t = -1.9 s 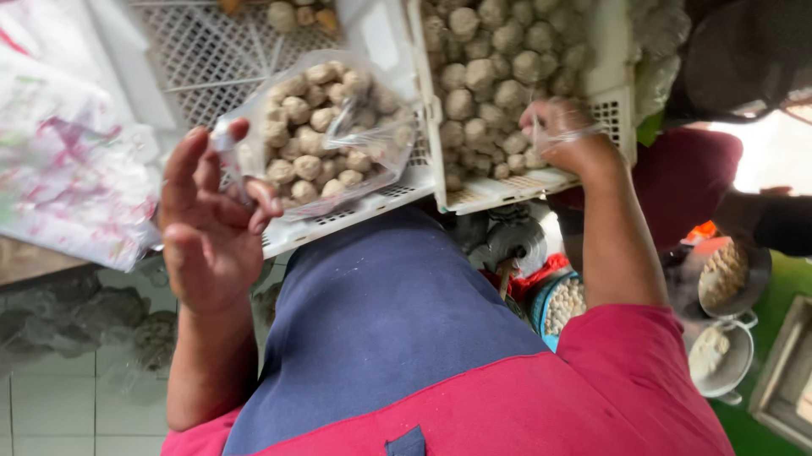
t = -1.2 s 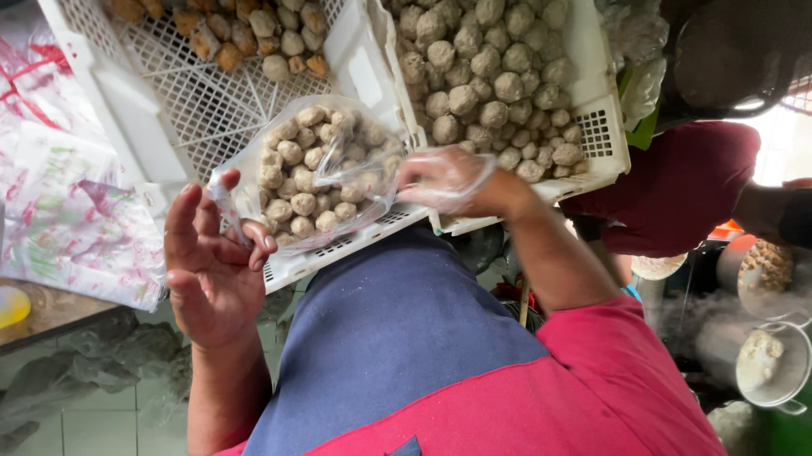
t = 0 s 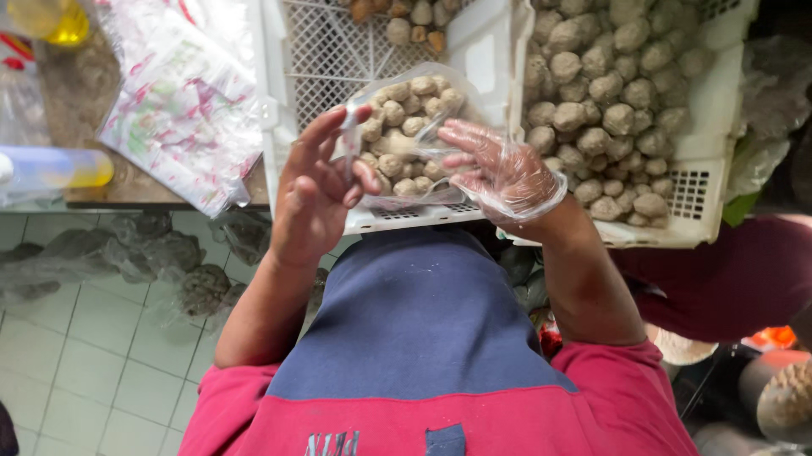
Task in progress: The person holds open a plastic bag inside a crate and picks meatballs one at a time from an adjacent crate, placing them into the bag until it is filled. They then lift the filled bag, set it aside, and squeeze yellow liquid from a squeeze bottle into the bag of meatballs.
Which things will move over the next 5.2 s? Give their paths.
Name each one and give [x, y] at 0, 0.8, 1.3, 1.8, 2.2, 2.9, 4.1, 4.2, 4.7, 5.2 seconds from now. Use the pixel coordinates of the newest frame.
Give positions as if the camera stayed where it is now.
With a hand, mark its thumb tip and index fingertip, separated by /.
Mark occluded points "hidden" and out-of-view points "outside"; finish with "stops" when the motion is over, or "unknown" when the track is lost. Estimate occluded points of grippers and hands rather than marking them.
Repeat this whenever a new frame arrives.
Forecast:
clear plastic bag of meatballs: [414, 137] [427, 139] [428, 142] [437, 147] [434, 148] [421, 143] [427, 142] [435, 148] [432, 143] [406, 139]
left hand: [297, 183]/[335, 115] [284, 191]/[322, 118] [279, 192]/[317, 122] [269, 196]/[313, 126] [271, 195]/[312, 123] [281, 194]/[321, 115] [271, 200]/[317, 129] [265, 204]/[313, 134] [273, 195]/[322, 125] [295, 183]/[350, 125]
right hand: [463, 175]/[458, 135] [591, 186]/[602, 172] [551, 131]/[551, 112] [577, 205]/[577, 204] [576, 212]/[577, 210] [507, 115]/[499, 105] [495, 157]/[487, 141] [550, 182]/[550, 176] [548, 228]/[537, 214] [563, 173]/[565, 167]

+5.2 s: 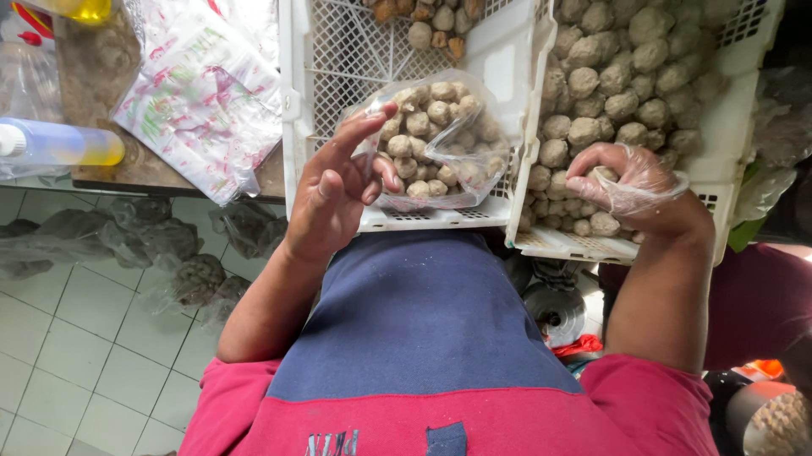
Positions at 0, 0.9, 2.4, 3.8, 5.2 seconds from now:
clear plastic bag of meatballs: [431, 142] [454, 146] [413, 141] outside [94, 124]
left hand: [321, 178]/[376, 124] [301, 194]/[355, 129] [329, 164]/[381, 106] outside [26, 269]/outside
right hand: [575, 186]/[577, 181] [530, 135]/[534, 115] [514, 146]/[513, 144] outside [181, 132]/[161, 112]

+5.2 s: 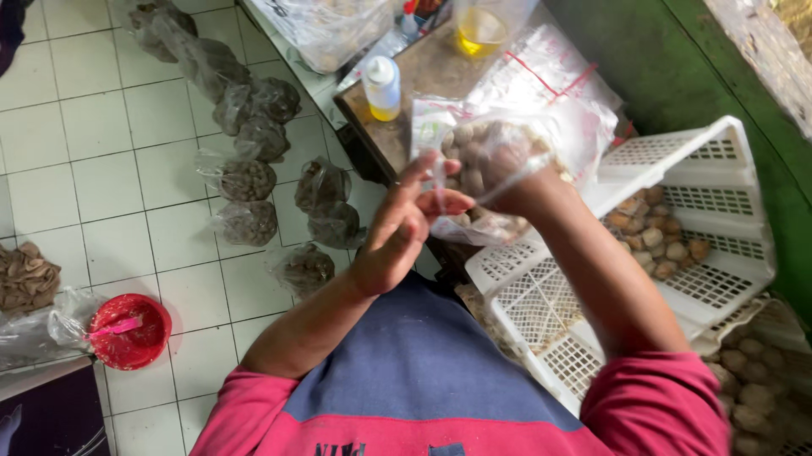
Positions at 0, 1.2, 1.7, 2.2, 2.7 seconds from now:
squeeze bottle of yellow liquid: [382, 89] [369, 103] [573, 314] [558, 240] [508, 223]
left hand: [408, 227]/[430, 152] [394, 134]/[386, 87] [506, 283]/[529, 234] [643, 196]/[624, 179] [555, 175]/[584, 174]
right hand: [468, 179]/[467, 157] [500, 277]/[557, 244] [525, 345]/[583, 283] [563, 267]/[592, 250] [537, 253]/[548, 219]

